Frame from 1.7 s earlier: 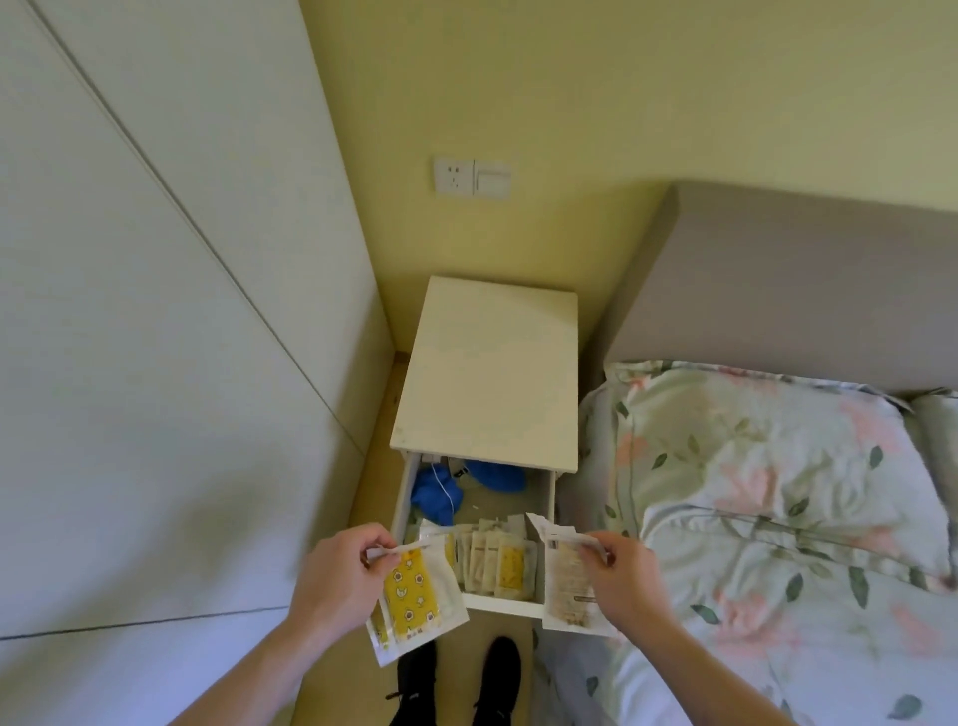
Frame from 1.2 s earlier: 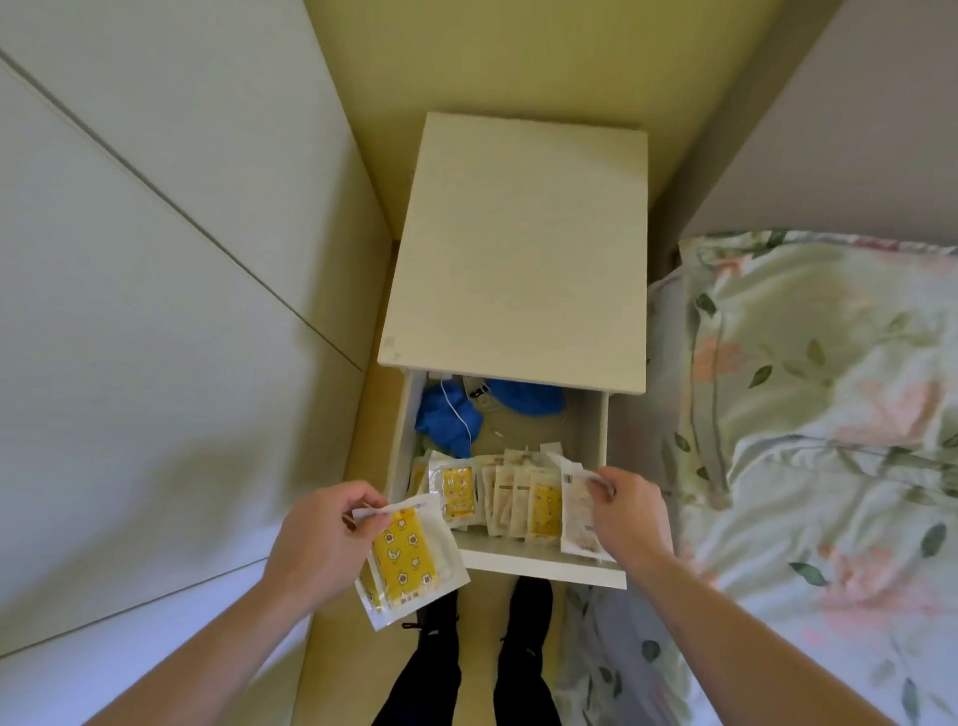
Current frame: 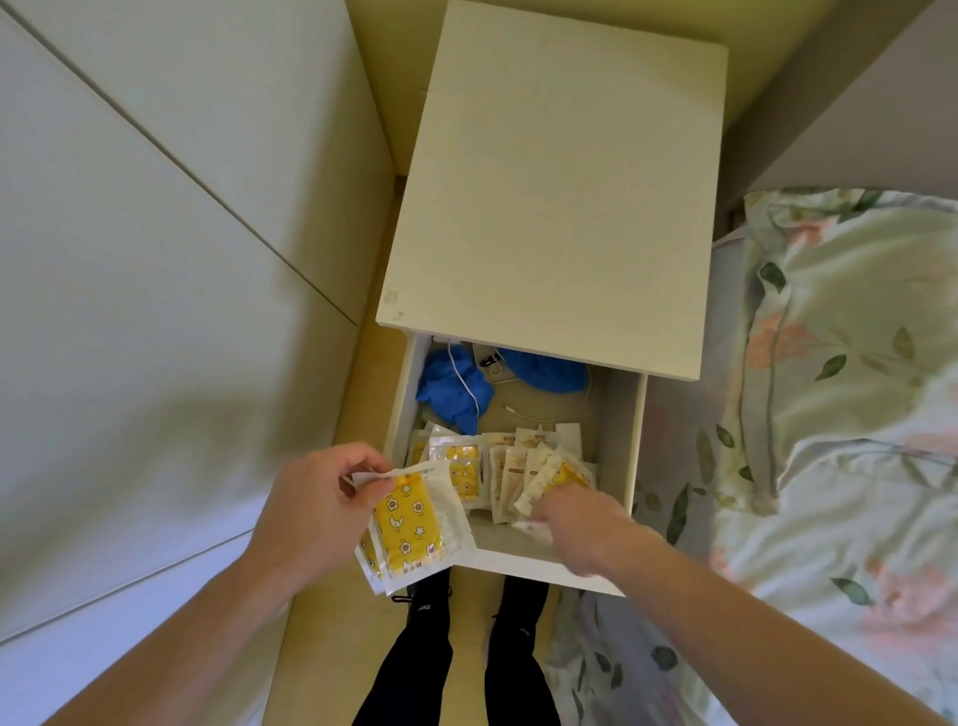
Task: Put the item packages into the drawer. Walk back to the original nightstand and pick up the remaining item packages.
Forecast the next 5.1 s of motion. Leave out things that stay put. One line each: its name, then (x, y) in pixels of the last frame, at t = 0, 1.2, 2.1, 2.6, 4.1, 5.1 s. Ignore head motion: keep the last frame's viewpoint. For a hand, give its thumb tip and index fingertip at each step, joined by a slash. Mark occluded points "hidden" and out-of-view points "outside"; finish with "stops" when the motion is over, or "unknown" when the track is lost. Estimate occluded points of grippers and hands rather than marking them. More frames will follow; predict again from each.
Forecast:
bunch of yellow patterned packets: (412, 524) (449, 530) (462, 506) (500, 490) (416, 461) hidden
white and yellow sealed packets: (551, 486) (542, 451) (556, 490) (569, 484) (569, 484) hidden
left hand: (390, 475)/(392, 484) (437, 481)/(436, 478) (442, 464)/(445, 470) (470, 449)/(471, 445) (348, 446)/(371, 420) unknown
right hand: (573, 536)/(542, 529) (489, 490)/(476, 474) (595, 487)/(572, 451) (513, 527)/(494, 488) (475, 508)/(479, 479) unknown

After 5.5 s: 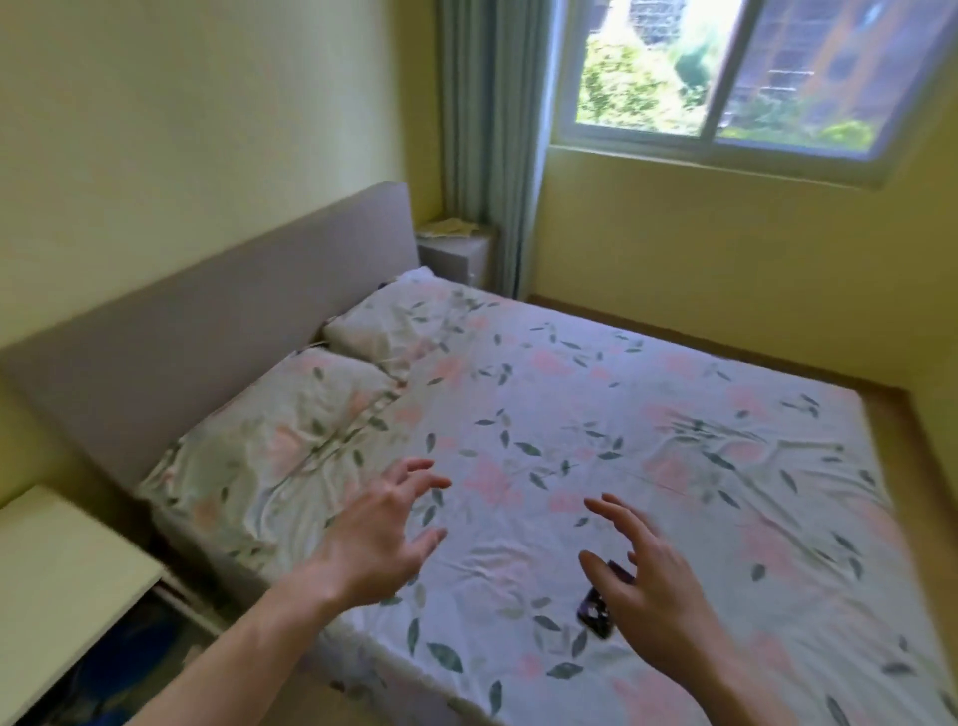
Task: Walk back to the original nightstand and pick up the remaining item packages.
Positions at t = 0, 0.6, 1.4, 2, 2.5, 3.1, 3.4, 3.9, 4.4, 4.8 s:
left hand: (449, 525)/(453, 478) (923, 569)/(944, 533) outside outside outside outside outside outside (871, 169)/(851, 156) (790, 149)/(772, 138)
right hand: (579, 549)/(580, 497) outside outside outside outside outside outside outside (886, 152)/(871, 137) (797, 141)/(785, 129)

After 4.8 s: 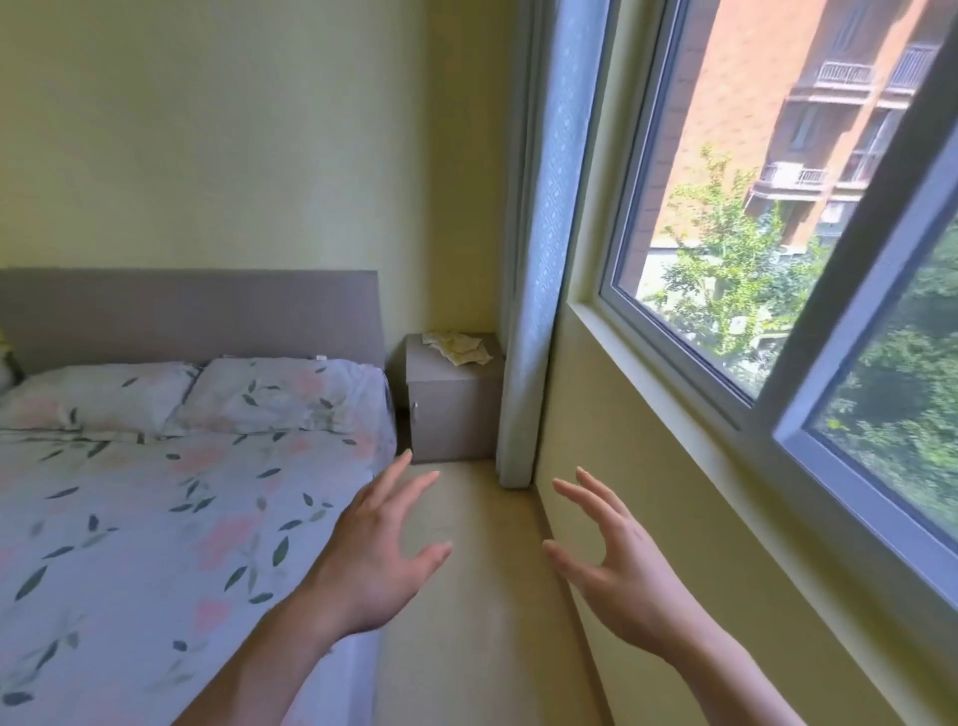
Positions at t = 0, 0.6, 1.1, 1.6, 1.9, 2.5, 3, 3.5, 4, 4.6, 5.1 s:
left hand: (449, 537)/(437, 465) (468, 355)/(455, 328) (430, 312)/(419, 297) (452, 287)/(447, 279) (441, 286)/(436, 282) (440, 316)/(438, 314) (435, 336)/(442, 328) (442, 334)/(439, 330) (430, 333)/(426, 335) stops
right hand: (546, 542)/(550, 476) (536, 348)/(531, 323) (482, 303)/(479, 288) (478, 291)/(477, 282) (469, 291)/(468, 284) (471, 322)/(474, 322) (462, 341)/(470, 338) (468, 342)/(469, 340) (478, 340)/(474, 340) (479, 336)/(480, 341) (475, 334)/(478, 332)

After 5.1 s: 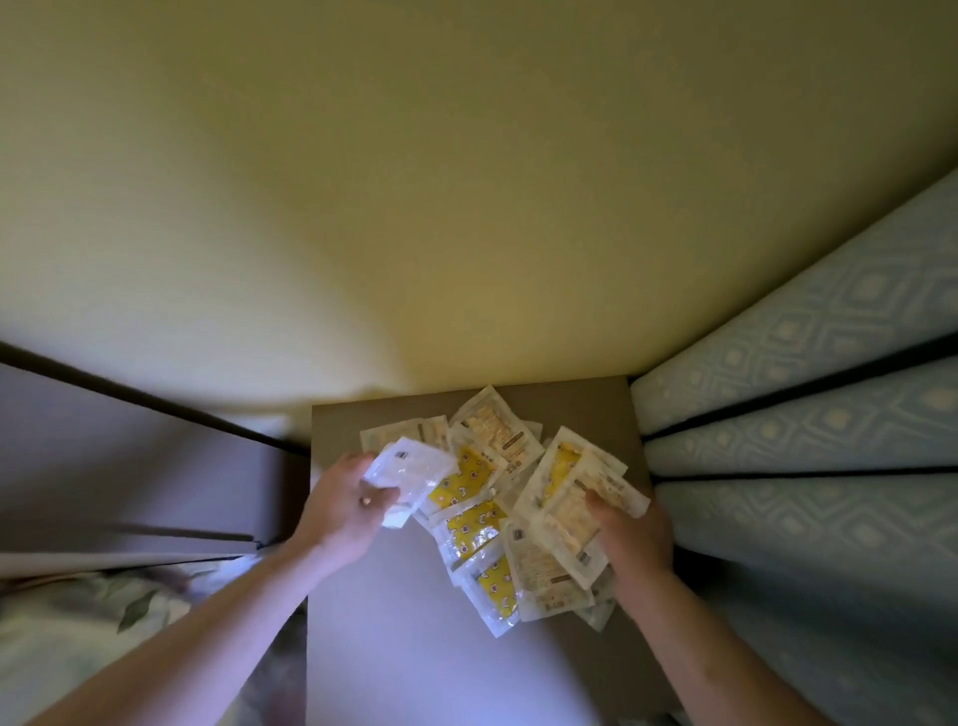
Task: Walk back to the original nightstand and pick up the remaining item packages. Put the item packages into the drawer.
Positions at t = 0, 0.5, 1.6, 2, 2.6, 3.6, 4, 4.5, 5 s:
bunch of white printed packets: (407, 476) outside hidden hidden hidden hidden hidden hidden hidden
bunch of white and yellow printed packets: (581, 509) outside hidden hidden hidden hidden hidden hidden hidden
left hand: (392, 485)/(382, 482) outside/(338, 720) unknown
right hand: (583, 494)/(596, 492) outside unknown

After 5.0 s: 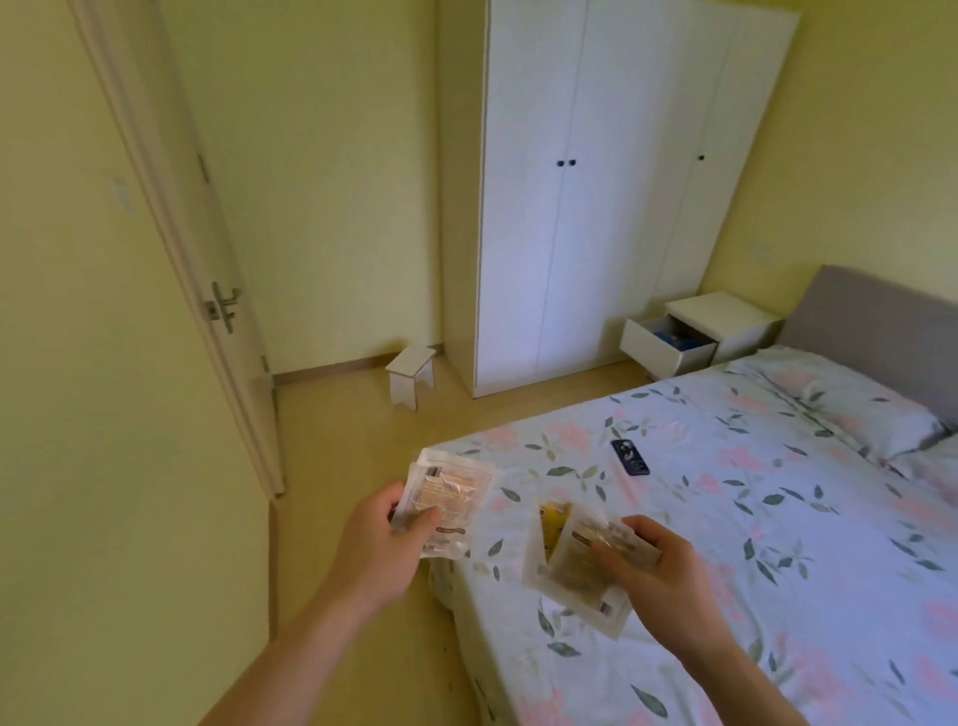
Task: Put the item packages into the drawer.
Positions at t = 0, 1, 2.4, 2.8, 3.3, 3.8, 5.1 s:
bunch of white printed packets: (445, 503) (381, 297) (458, 224) (503, 222) (572, 225) (614, 234) (658, 298)
bunch of white and yellow printed packets: (590, 561) (455, 320) (483, 239) (530, 235) (585, 241) (646, 247) (683, 330)
left hand: (441, 506)/(446, 492) (377, 299)/(377, 291) (455, 222)/(457, 221) (501, 220)/(500, 221) (571, 223)/(573, 223) (613, 231)/(613, 232) (657, 296)/(657, 297)
right hand: (595, 541)/(601, 552) (461, 314)/(460, 313) (490, 237)/(490, 234) (536, 232)/(537, 231) (592, 240)/(595, 238) (653, 246)/(657, 243) (692, 330)/(692, 333)

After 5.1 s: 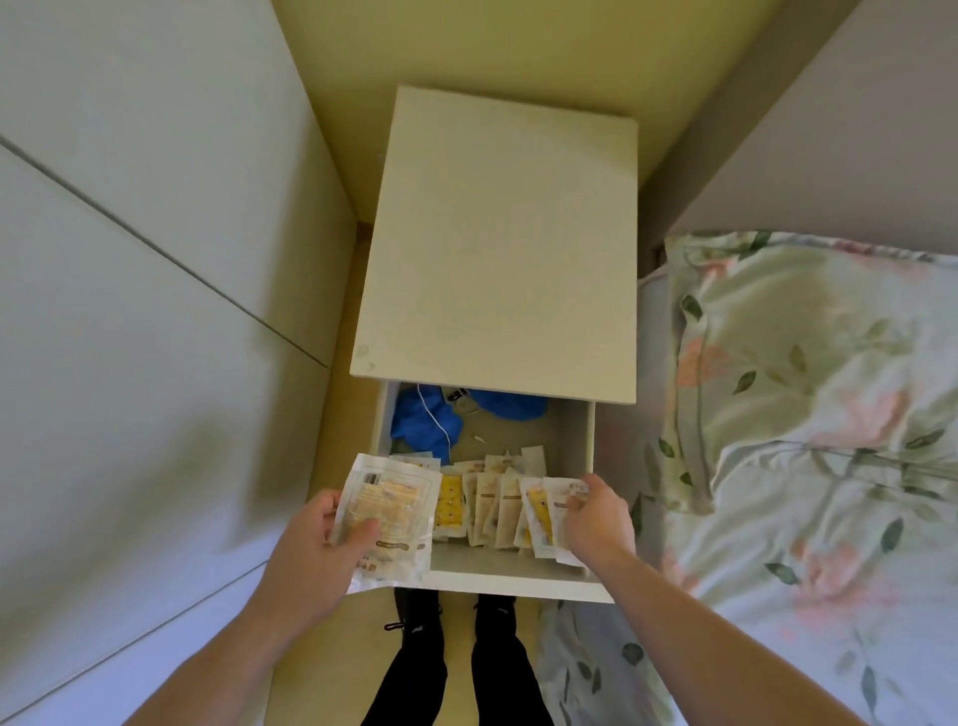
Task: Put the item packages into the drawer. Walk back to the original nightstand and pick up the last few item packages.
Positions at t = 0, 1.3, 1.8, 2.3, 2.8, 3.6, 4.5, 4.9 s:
bunch of white printed packets: (388, 521) (336, 517) (349, 514) (426, 483) (423, 506) (427, 491) (413, 513) hidden
bunch of white and yellow printed packets: (555, 518) (432, 497) (414, 484) hidden hidden hidden hidden hidden
left hand: (378, 521)/(371, 505) (325, 514)/(319, 504) (338, 512)/(337, 499) (417, 487)/(420, 472) (409, 508)/(413, 486) (416, 540)/(428, 473) (446, 600)/(470, 510) outside
right hand: (584, 502)/(573, 485) (433, 470)/(428, 473) (429, 491)/(420, 475) (534, 485)/(530, 475) (551, 518)/(530, 499) (540, 538)/(510, 493) (606, 635)/(605, 565) outside

